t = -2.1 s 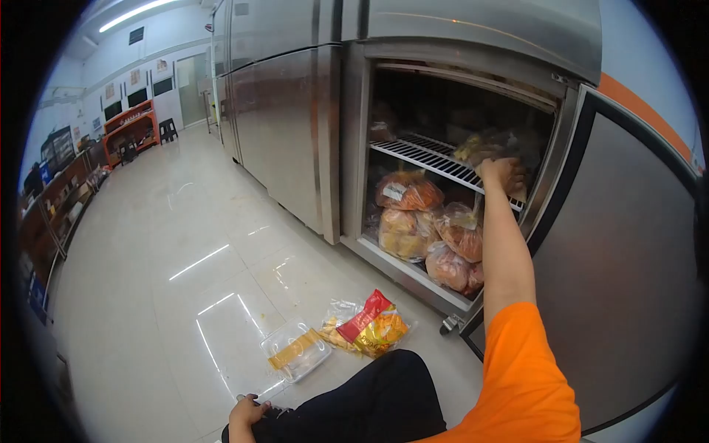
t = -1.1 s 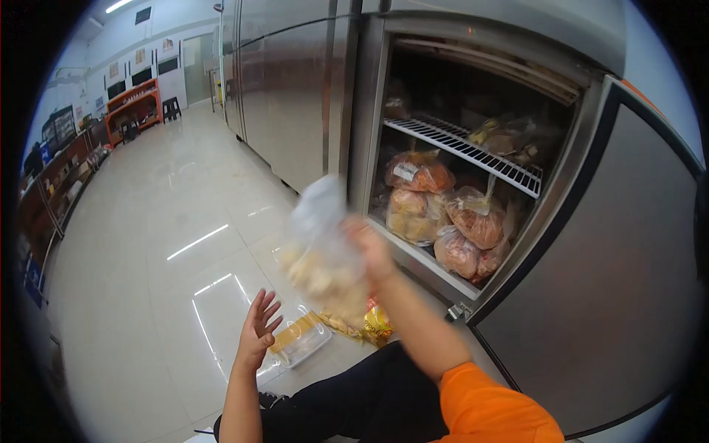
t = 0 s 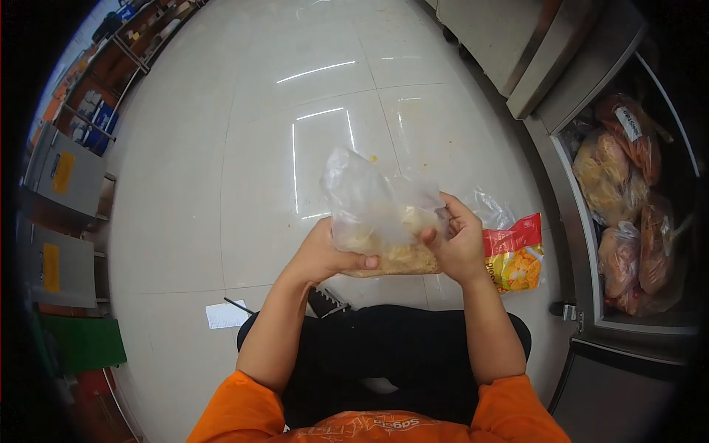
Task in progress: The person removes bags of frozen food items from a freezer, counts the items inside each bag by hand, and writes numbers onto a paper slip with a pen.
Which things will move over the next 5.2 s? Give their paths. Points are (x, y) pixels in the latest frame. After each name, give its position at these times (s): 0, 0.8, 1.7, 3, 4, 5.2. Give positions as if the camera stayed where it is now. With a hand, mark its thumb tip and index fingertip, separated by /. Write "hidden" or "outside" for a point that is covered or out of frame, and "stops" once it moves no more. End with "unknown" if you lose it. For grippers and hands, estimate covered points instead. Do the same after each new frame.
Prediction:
clear bag of round dumplings with crumbs: (382, 225) (399, 231) (405, 231) (394, 211) (396, 215) (375, 199)
left hand: (378, 260)/(379, 217) (370, 216)/(385, 214) (361, 228)/(372, 218) (344, 244)/(378, 217) (337, 199)/(381, 211) (283, 190)/(358, 173)
right hand: (411, 229)/(421, 195) (454, 193)/(437, 191) (448, 226)/(466, 177) (405, 256)/(414, 203) (398, 254)/(419, 188) (428, 232)/(431, 178)

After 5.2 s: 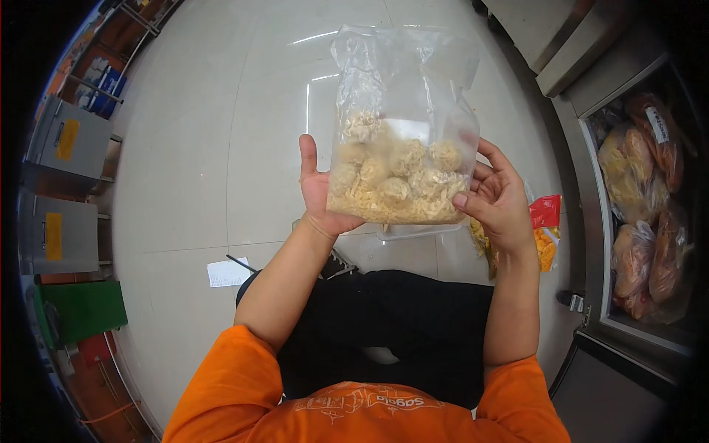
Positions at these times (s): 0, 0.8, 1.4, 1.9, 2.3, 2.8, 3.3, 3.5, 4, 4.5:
clear bag of round dumplings with crumbs: (401, 150) (412, 155) (419, 160) (421, 163) (419, 163) (422, 187) (413, 196) stops
left hand: (296, 137)/(380, 124) (297, 151)/(399, 147) (372, 213)/(402, 166) (362, 175)/(405, 169) (358, 169)/(403, 161) (385, 183)/(417, 179) (384, 178)/(370, 173) (321, 191)/(303, 167) (227, 309)/(220, 302) (231, 303)/(221, 291)
right hand: (456, 193)/(461, 136) (412, 204)/(454, 137) (419, 191)/(462, 143) (456, 185)/(469, 133) (462, 180)/(476, 128) (425, 181)/(482, 135) (421, 177)/(449, 155) (476, 179)/(482, 172) (410, 303)/(427, 290) (244, 276)/(248, 264)

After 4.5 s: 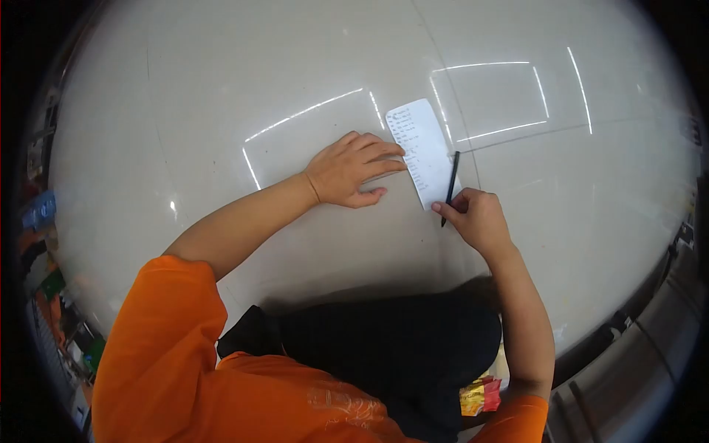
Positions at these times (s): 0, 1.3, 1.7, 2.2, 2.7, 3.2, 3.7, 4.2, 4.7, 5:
black pen: (451, 188) (459, 178) (498, 167) (469, 166) stops
left hand: (381, 186)/(401, 165) (379, 186)/(401, 161) (380, 186)/(401, 160) (382, 189)/(402, 161) (466, 230)/(498, 202) (516, 367)/(537, 365) (519, 352)/(537, 346) (517, 357)/(536, 348) (512, 367)/(532, 359) (519, 408)/(542, 401)
right hand: (440, 207)/(458, 207) (426, 163)/(440, 161) (456, 153)/(471, 153) (510, 223)/(531, 212) (444, 435)/(451, 434) outside outside outside outside outside

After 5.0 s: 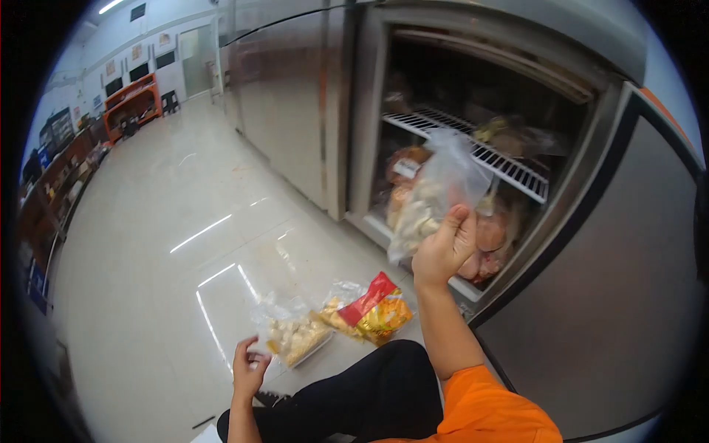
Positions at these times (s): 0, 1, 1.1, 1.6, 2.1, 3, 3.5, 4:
clear bag of seaweed-banded rolls: (435, 199) (279, 311) (278, 310) (281, 310) (283, 312) (267, 317) (264, 324) (223, 320)
left hand: (268, 358)/(256, 338) (267, 327)/(261, 311) (274, 332)/(262, 311) (263, 328)/(258, 308) (268, 334)/(262, 310) (228, 319)/(249, 310) (225, 323)/(243, 309) (181, 322)/(208, 294)
right hand: (462, 203)/(447, 191) (284, 319)/(284, 295) (285, 322)/(284, 300) (286, 309)/(287, 302) (280, 320)/(284, 301) (288, 303)/(286, 307) (287, 303)/(278, 306) (296, 349)/(275, 329)

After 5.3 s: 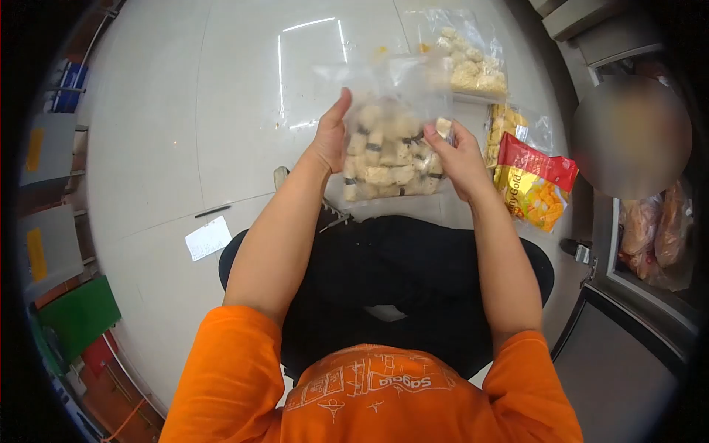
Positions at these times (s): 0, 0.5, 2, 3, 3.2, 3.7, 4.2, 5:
clear bag of seaweed-banded rolls: (393, 138) (401, 155) (401, 148) (399, 147) (400, 147) (400, 144) stops
left hand: (342, 84)/(389, 100) (374, 112)/(360, 124) (388, 182)/(386, 165) (377, 160)/(374, 142) (379, 176)/(375, 157) (381, 168)/(371, 136) (390, 168)/(354, 126) (387, 182)/(357, 133)
right hand: (426, 129)/(425, 123) (431, 121)/(442, 124) (413, 152)/(412, 144) (415, 143)/(412, 132) (411, 148)/(408, 134) (410, 179)/(409, 153) (404, 159)/(410, 147) (407, 170)/(406, 145)

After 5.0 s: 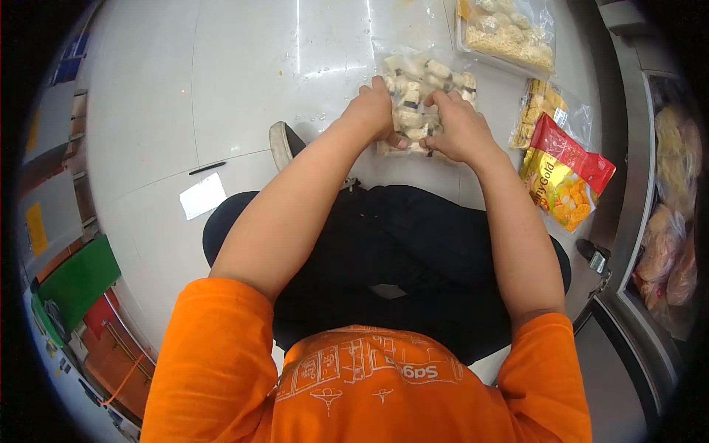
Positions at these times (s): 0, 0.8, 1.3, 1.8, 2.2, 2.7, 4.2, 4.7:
left hand: (404, 147)/(373, 88) (414, 132)/(374, 82) (419, 115)/(368, 63) (414, 123)/(416, 104) (410, 111)/(411, 102) (398, 92)/(390, 83) (406, 125)/(393, 106) (421, 146)/(426, 123)
right hand: (429, 137)/(431, 108) (435, 134)/(436, 102) (440, 128)/(443, 97) (449, 128)/(449, 109) (450, 122)/(448, 111) (444, 129)/(442, 124) (477, 137)/(481, 128) (457, 140)/(476, 126)

